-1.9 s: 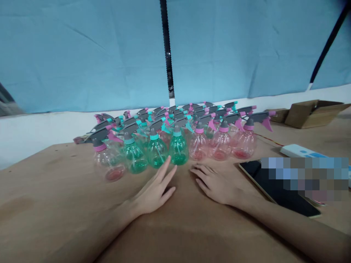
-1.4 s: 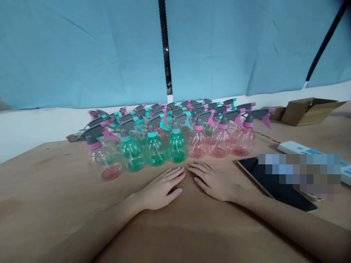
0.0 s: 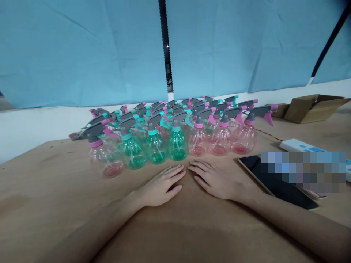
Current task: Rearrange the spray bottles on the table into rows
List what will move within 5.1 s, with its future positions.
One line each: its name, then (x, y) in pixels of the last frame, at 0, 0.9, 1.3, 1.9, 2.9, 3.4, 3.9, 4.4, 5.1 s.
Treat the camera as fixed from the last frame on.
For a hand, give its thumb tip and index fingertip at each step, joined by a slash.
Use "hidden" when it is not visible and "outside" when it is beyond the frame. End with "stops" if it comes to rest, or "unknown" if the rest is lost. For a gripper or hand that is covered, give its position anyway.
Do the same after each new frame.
green spray bottle with pale teal collar: hidden hidden hidden hidden hidden hidden (174, 104) (178, 65) (181, 166)

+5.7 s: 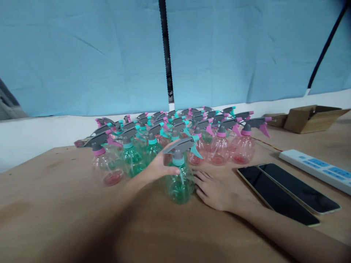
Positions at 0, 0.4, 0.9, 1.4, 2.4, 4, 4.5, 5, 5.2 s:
green spray bottle with pale teal collar: (180, 178) (179, 178) (177, 176) (178, 176) (179, 176) (180, 180) (182, 178) (180, 163) (178, 158)
left hand: (181, 170)/(181, 140) (190, 165)/(198, 149) (181, 157)/(190, 145) (183, 156)/(192, 144) (181, 156)/(186, 148) (189, 162)/(196, 153) (188, 179)/(183, 157) (177, 176)/(173, 155) (174, 173)/(175, 155)
right hand: (197, 188)/(187, 180) (196, 188)/(187, 181) (196, 188)/(186, 180) (196, 188)/(187, 180) (196, 189)/(187, 180) (196, 189)/(186, 181) (199, 185)/(187, 168) (187, 181)/(175, 165) (185, 175)/(173, 159)

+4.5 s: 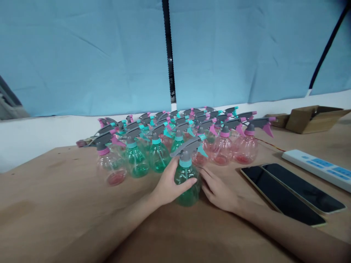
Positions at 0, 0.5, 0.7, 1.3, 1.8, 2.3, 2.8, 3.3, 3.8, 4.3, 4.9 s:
green spray bottle with pale teal collar: (186, 178) (184, 162) (181, 158) (180, 150) stops
left hand: (194, 178)/(188, 156) (181, 176)/(178, 155) (178, 173)/(179, 154) unknown
right hand: (203, 185)/(191, 168) (191, 181)/(180, 165) (189, 175)/(177, 159) (189, 171)/(178, 153) (194, 185)/(186, 169) (197, 195)/(188, 180) (198, 195)/(188, 180) (197, 195)/(188, 181) (197, 193)/(188, 182) stops

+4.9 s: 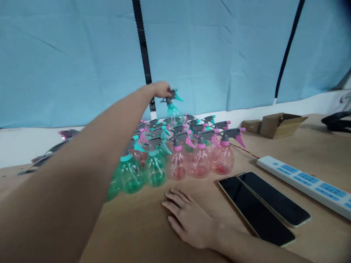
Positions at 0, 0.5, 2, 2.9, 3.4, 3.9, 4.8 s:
green spray bottle with turquoise collar: (174, 113) (147, 161) (152, 203) stops
left hand: (172, 98)/(171, 96) (141, 115)/(142, 119) (167, 185)/(178, 167) (157, 178)/(172, 164) (161, 181)/(169, 174) unknown
right hand: (170, 219)/(162, 204) (179, 211)/(174, 192) (177, 211)/(169, 199) stops

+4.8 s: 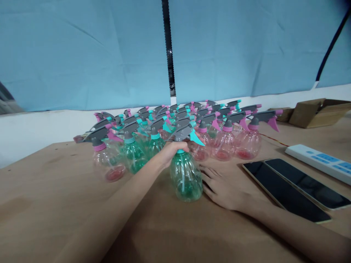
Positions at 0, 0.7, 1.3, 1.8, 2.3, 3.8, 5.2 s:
green spray bottle with turquoise collar: (185, 170) (184, 169) (184, 170) (185, 171) (205, 173) (202, 144) (200, 145)
left hand: (190, 150)/(200, 141) (188, 147)/(199, 137) (187, 147)/(194, 140) (190, 149)/(200, 140) (210, 158)/(207, 150) (194, 191)/(199, 177) unknown
right hand: (201, 184)/(192, 174) (201, 184)/(193, 174) (201, 184)/(192, 174) (202, 183)/(192, 173) (198, 187)/(206, 151) (199, 152)/(208, 132) (197, 195)/(190, 178)

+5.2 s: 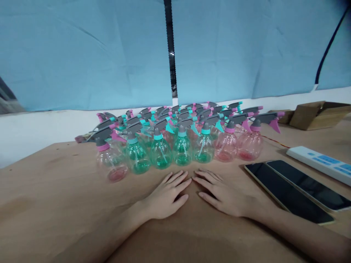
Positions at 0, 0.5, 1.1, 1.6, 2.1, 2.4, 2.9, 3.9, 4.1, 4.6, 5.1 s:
green spray bottle with turquoise collar: hidden hidden hidden (219, 111) (218, 45) (182, 159) (183, 172) (182, 177) stops
right hand: (201, 195)/(192, 179) (201, 195)/(193, 179) (221, 97)/(222, 86) (220, 101)/(222, 102) (243, 53)/(234, 66) (215, 119)/(201, 115) (198, 139)/(188, 132) (197, 204)/(193, 169) unknown

